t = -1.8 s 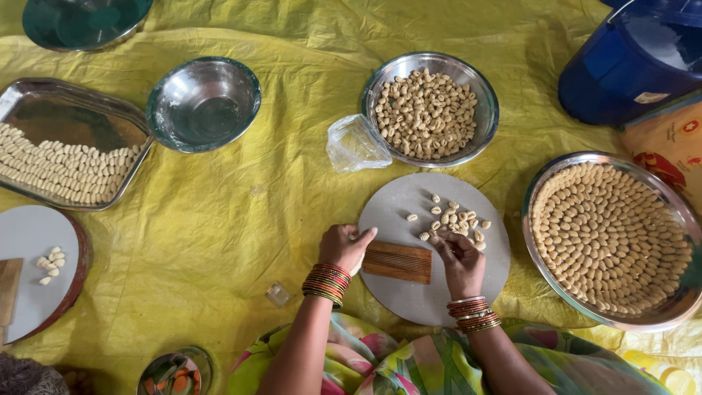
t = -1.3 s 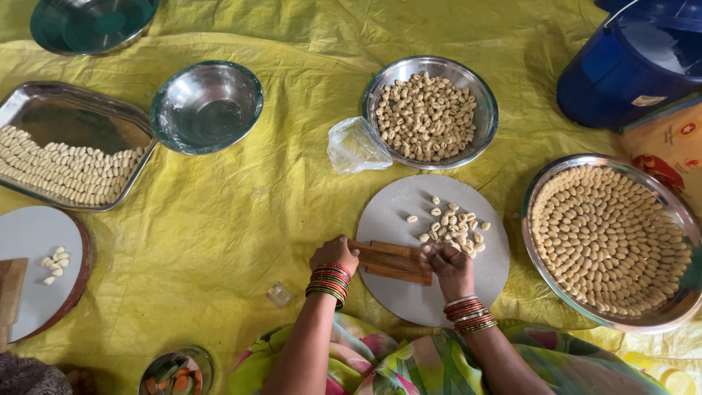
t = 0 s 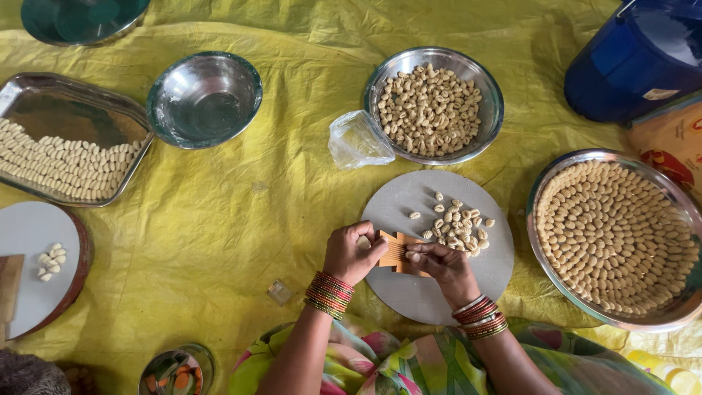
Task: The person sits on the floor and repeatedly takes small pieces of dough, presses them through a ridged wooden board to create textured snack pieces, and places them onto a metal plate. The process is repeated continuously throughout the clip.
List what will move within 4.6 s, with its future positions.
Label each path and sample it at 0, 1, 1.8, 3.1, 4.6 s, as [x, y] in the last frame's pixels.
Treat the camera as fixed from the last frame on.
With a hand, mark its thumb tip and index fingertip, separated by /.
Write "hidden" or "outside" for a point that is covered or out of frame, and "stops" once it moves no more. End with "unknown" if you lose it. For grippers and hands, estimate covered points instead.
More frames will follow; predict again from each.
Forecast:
ridged wooden paddle: [378, 249] [382, 253] [389, 255] stops
lump of pale dough: [363, 242] [365, 243] [362, 244] hidden [389, 283]
small dough piece: [409, 255] [413, 256] [419, 257] [451, 242] hidden
left hand: [386, 238]/[375, 246] [386, 244]/[371, 249] [384, 245]/[369, 252] [358, 227]/[349, 230] [411, 258]/[417, 247]
right hand: [418, 259]/[413, 250] [418, 256]/[417, 252] [429, 260]/[426, 253] [440, 248]/[446, 238] [410, 270]/[411, 260]

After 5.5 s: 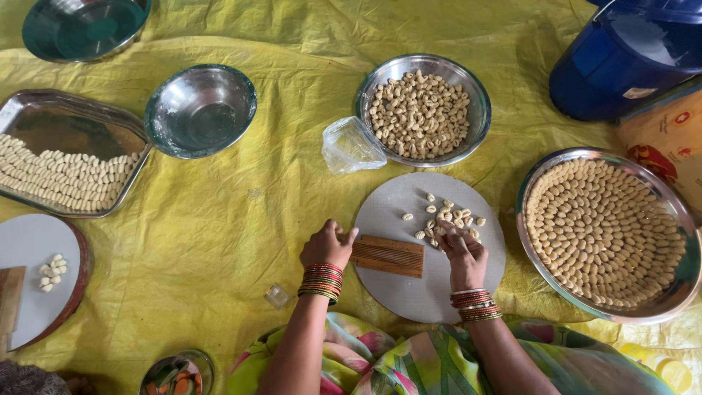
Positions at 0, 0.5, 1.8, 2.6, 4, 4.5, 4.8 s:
lump of pale dough: hidden hidden hidden hidden [333, 274] [349, 271] [358, 269]
small dough piece: [443, 232] [461, 229] [408, 249] [406, 251] [416, 255] [411, 257] [430, 241]
left hand: [356, 229]/[339, 234] [353, 248]/[331, 253] [378, 239]/[362, 252] [377, 242]/[360, 252] [364, 249]/[354, 255] [348, 253]/[333, 259] [345, 249]/[330, 256]
right hand: [453, 231]/[445, 227] [461, 229]/[452, 228] [414, 251]/[411, 245] [410, 252]/[412, 249] [426, 254]/[423, 252] [407, 260]/[419, 254] [426, 247]/[427, 240]

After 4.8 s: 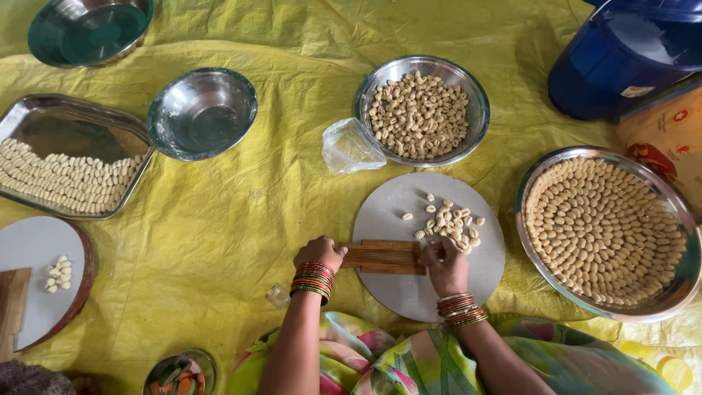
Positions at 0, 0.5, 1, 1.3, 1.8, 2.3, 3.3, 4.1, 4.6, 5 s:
lump of pale dough: [359, 268] [373, 266] [378, 283] [380, 278] [380, 278] [359, 259] hidden [345, 268] [350, 269] [350, 270]
small dough piece: hidden hidden hidden hidden hidden [426, 237] [424, 241] [420, 243] [410, 246] [400, 251]
left hand: [347, 248]/[332, 256] [377, 227]/[389, 240] [401, 248]/[380, 277] [404, 245]/[383, 273] [404, 252]/[403, 262] [367, 232]/[373, 230] [349, 257]/[338, 245] [369, 237]/[360, 250] stops
right hand: [426, 246]/[428, 239] [392, 275]/[399, 244] [400, 271]/[394, 262] [408, 263]/[402, 252] [414, 259]/[409, 251] [431, 241]/[429, 235] [432, 242]/[425, 240] [422, 242]/[418, 246] [416, 242]/[410, 245] [407, 253]/[404, 248]

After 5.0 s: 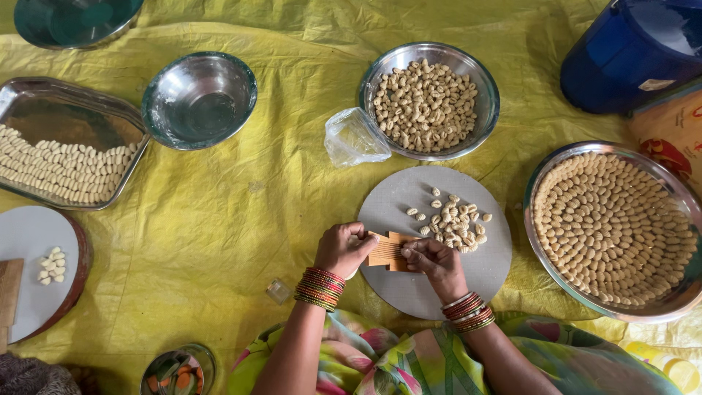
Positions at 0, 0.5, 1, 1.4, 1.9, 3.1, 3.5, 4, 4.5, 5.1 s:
lump of pale dough: [352, 271] [347, 271] [343, 271] [337, 272] [331, 271] hidden [372, 262] [388, 274] [389, 278] [380, 277]
small dough piece: [404, 251] [406, 254] [411, 254] [416, 255] [419, 256] [439, 236] hidden hidden hidden hidden
left hand: [376, 238]/[362, 248] [375, 244]/[360, 250] [370, 246]/[356, 252] [365, 249]/[351, 251] [359, 251]/[347, 255] [346, 238]/[338, 242] [383, 227]/[383, 235] [406, 237]/[402, 261] [409, 255]/[399, 268] [400, 262]/[391, 279]
right hand: [410, 253]/[407, 248] [413, 253]/[413, 249] [421, 254]/[419, 249] [425, 255]/[425, 252] [428, 257]/[427, 253] [437, 239]/[439, 236] [399, 265]/[407, 239] [407, 266]/[406, 248] [404, 265]/[408, 259] [461, 231]/[463, 228]

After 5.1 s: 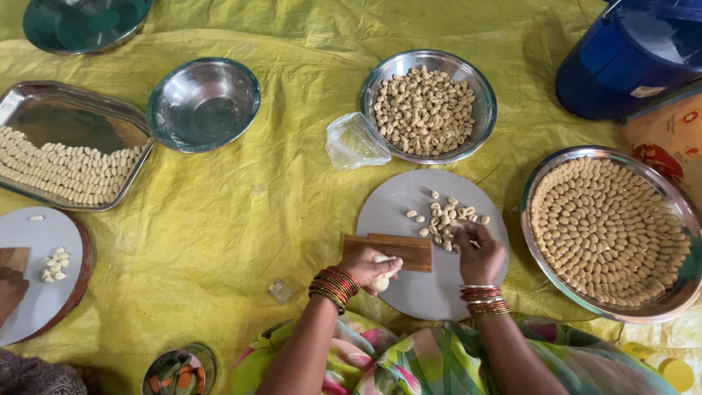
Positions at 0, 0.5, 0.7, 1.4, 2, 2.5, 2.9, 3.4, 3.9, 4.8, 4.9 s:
lump of pale dough: [381, 274] [375, 257] [374, 258] hidden hidden [358, 272] [354, 273] [349, 273] [346, 274] [338, 276] [333, 277]
small dough piece: [457, 228] [422, 235] [424, 242] [418, 249] [420, 248] [405, 253] [402, 253] [406, 253] [412, 255] [420, 257] [419, 257]
left hand: [401, 260]/[391, 277] [389, 237]/[394, 227] [389, 234]/[383, 248] [356, 244]/[338, 235] [365, 247]/[345, 259] [383, 247]/[375, 255] [383, 249]/[371, 259] [377, 247]/[364, 255] [375, 248]/[361, 257] [368, 253]/[357, 261] [361, 253]/[347, 264]
right hand: [460, 230]/[462, 227] [433, 241]/[428, 232] [423, 243]/[428, 239] [418, 248]/[415, 249] [421, 247]/[415, 245] [412, 255]/[408, 250] [408, 254]/[408, 249] [412, 254]/[412, 249] [420, 256]/[418, 253] [429, 260]/[429, 255] [428, 260]/[427, 256]

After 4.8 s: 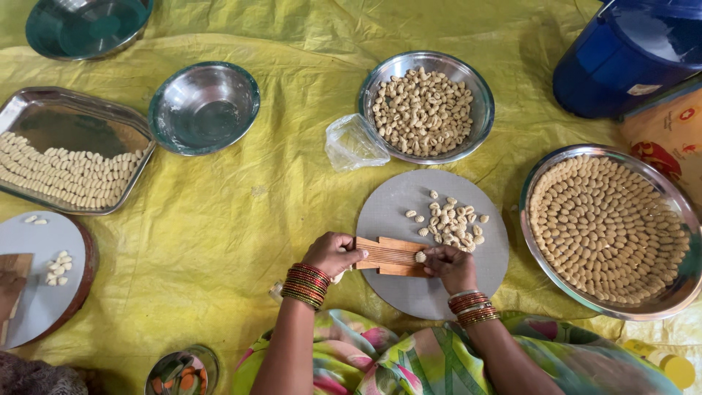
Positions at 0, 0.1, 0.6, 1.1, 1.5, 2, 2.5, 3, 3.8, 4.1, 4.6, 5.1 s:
lump of pale dough: [338, 275] [333, 277] hidden hidden hidden hidden hidden [384, 267] [388, 270] [384, 272] [368, 255] [353, 234]
small dough piece: [420, 257] [419, 257] [414, 256] [414, 256] [416, 256] [414, 263] [441, 233] hidden hidden hidden hidden hidden
left hand: [367, 253]/[356, 260] [360, 253]/[347, 264] [350, 251]/[337, 261] [350, 251]/[337, 257] [349, 251]/[336, 256] [348, 251]/[335, 254] [343, 237]/[332, 244] [390, 224]/[400, 238] [405, 246]/[415, 251] [408, 253]/[413, 252] [371, 212]/[370, 246] [362, 232]/[357, 227]
right hand: [428, 260]/[428, 254] [428, 259]/[427, 256] [409, 261]/[420, 253] [415, 256]/[424, 241] [420, 256]/[421, 251] [409, 268]/[417, 257] [442, 238]/[448, 217] [397, 277]/[398, 246] [423, 256]/[415, 245] [425, 248]/[423, 241] stops

